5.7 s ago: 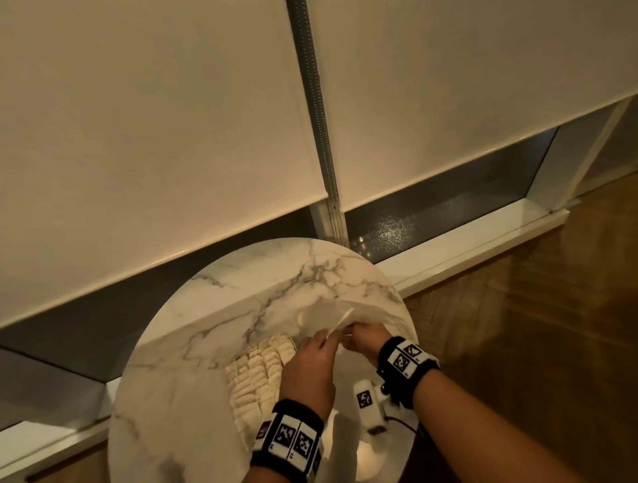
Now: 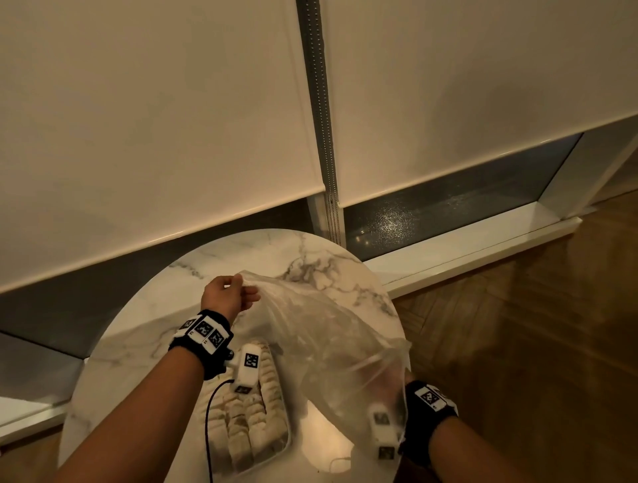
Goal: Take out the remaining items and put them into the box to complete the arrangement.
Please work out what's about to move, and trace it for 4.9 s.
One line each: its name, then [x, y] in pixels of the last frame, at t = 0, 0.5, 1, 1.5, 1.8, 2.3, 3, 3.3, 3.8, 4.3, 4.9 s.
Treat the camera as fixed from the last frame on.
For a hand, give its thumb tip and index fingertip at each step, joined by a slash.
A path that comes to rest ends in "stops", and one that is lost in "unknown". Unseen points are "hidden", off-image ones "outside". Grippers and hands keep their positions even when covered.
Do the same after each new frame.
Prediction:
clear plastic bag: [329, 351] [332, 352] [334, 341] [337, 325] stops
bunch of white tea bags: hidden [402, 358] [407, 350] [268, 405] [195, 455] outside outside outside outside outside outside
white tea bag: hidden hidden hidden hidden hidden outside [109, 437] [136, 430] [175, 417] [198, 410] [226, 441]
left hand: [237, 276]/[243, 281] [320, 319]/[303, 292] [343, 365]/[335, 352] [257, 369]/[300, 372] [188, 407]/[228, 407] [111, 441]/[153, 438] [59, 479]/[80, 473] [65, 476]/[84, 471] [96, 469]/[110, 466] [95, 454]/[107, 452] [98, 475]/[113, 467]
right hand: [368, 339]/[356, 346] [387, 357]/[385, 352] [390, 352]/[385, 340] [272, 401]/[249, 380] [198, 460]/[175, 435] outside/[82, 453] [131, 417]/[124, 394] [159, 410]/[149, 398] [191, 398]/[188, 384] [212, 395]/[212, 397] [239, 424]/[223, 433]

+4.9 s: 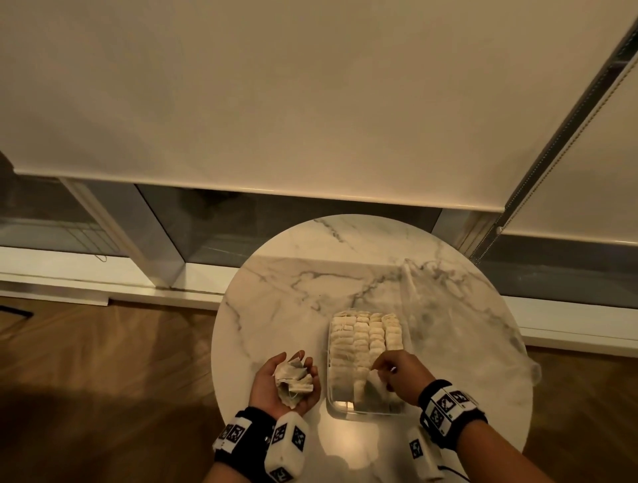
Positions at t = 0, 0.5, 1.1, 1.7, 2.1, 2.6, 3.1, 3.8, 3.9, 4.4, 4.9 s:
bunch of white tea bags: [293, 381] [280, 393] [286, 387] [301, 378] [327, 366] [326, 368] [328, 375] [334, 356] [337, 360] [313, 382] [304, 384]
white tea bag: [377, 381] [396, 390] [397, 389] [396, 386] hidden hidden hidden hidden hidden hidden hidden
white tea bag: hidden hidden hidden hidden hidden [337, 358] [358, 329] [366, 366] [368, 371] [383, 387] [384, 394]
left hand: [292, 355]/[306, 355] [280, 366]/[294, 366] [288, 359]/[300, 362] [300, 351]/[315, 352] [324, 339]/[339, 339] [328, 338]/[343, 339] [340, 348]/[347, 349] [360, 355]/[357, 357] [362, 360]/[360, 361] [328, 362]/[328, 366] [317, 362]/[315, 365]
right hand: [382, 374]/[372, 374] [401, 382]/[393, 382] [403, 377]/[393, 375] [397, 369]/[388, 361] [338, 387]/[342, 359] [349, 356]/[352, 358] [372, 331]/[370, 311] [363, 353]/[360, 352] [364, 359]/[361, 359] [390, 376]/[389, 377] [391, 384]/[384, 381]

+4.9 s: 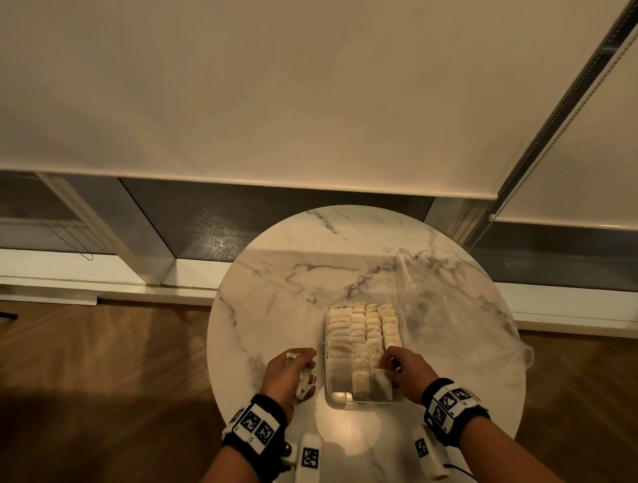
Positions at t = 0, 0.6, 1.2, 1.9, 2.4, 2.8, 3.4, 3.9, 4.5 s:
bunch of white tea bags: [303, 377] [306, 379] [325, 371] [346, 350] [329, 359] [292, 377] [274, 383] [284, 375] [310, 352]
white tea bag: hidden hidden hidden [355, 330] [360, 320] [366, 359] [360, 380] [360, 384] [364, 386]
left hand: [315, 354]/[313, 358] [317, 356]/[315, 361] [326, 340]/[343, 341] [343, 312]/[370, 317] [327, 326]/[348, 329] [290, 349]/[306, 354] [273, 353]/[289, 357] [284, 347]/[299, 351] [300, 325]/[327, 316]
right hand: [389, 373]/[383, 370] [390, 375]/[383, 374] [366, 348]/[363, 344] [347, 351]/[345, 332] [360, 314]/[359, 318] [371, 355]/[367, 349] [361, 376]/[360, 373] [360, 381]/[358, 370] [358, 340]/[358, 339]

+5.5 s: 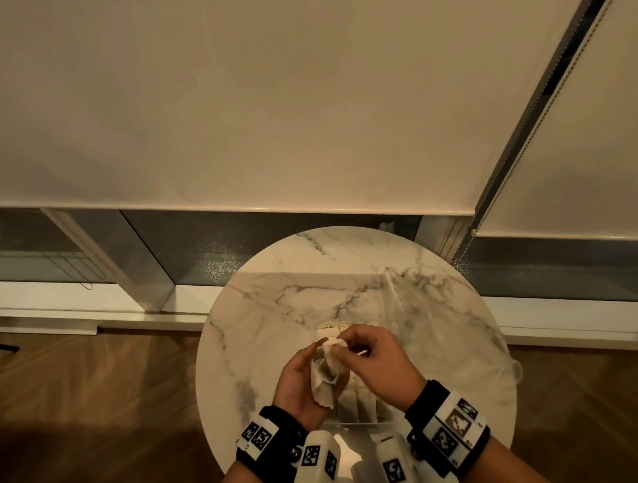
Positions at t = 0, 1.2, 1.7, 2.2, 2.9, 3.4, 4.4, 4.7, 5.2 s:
bunch of white tea bags: [325, 375] [318, 387] [297, 377] [299, 377] [303, 379] [309, 379] [311, 379] [316, 380] [305, 387]
white tea bag: [335, 354] [369, 340] [380, 367] [381, 406] [383, 406] [381, 404] hidden hidden hidden
white tea bag: hidden hidden hidden hidden hidden hidden hidden [329, 370] [346, 364]
left hand: [322, 346]/[339, 343] [327, 370]/[328, 370] [299, 361]/[298, 366] [303, 362]/[301, 365] [306, 364]/[304, 367] [311, 363]/[310, 365] [311, 368]/[319, 365] [322, 376]/[329, 364] [304, 369]/[317, 365]
right hand: [334, 348]/[334, 350] [375, 331]/[373, 329] [386, 361]/[382, 353] [388, 399]/[372, 397] [388, 395]/[388, 380] [382, 401]/[387, 399] [363, 402]/[364, 406] [341, 355]/[338, 368] [350, 354]/[349, 355]

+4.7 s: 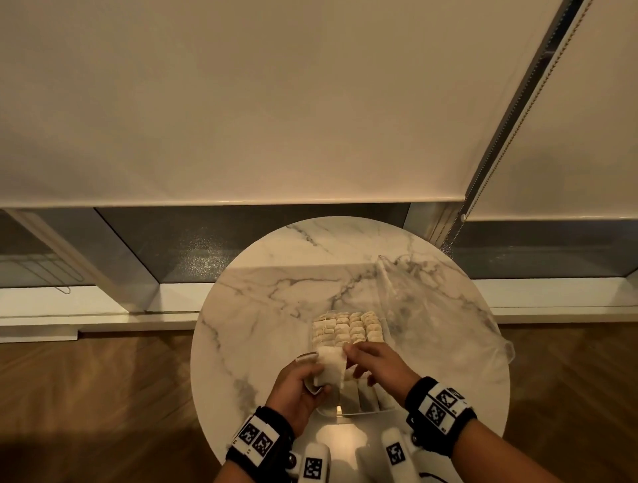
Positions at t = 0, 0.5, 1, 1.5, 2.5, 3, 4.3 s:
bunch of white tea bags: [319, 374] [308, 382] [275, 393] [249, 404] [260, 401] [277, 395] [320, 372]
white tea bag: [332, 364] [349, 356] [331, 388] [329, 398] [326, 398] [325, 399] hidden
left hand: [325, 370]/[331, 357] [306, 364]/[319, 359] [280, 373]/[293, 368] [255, 381]/[268, 375] [265, 376]/[279, 371] [263, 363]/[292, 365] [328, 370]/[333, 362]
right hand: [344, 347]/[341, 361] [352, 346]/[351, 347] [338, 383]/[334, 375] [329, 395]/[325, 388] [329, 392]/[329, 394] [323, 394]/[321, 394] [376, 353]/[378, 351]

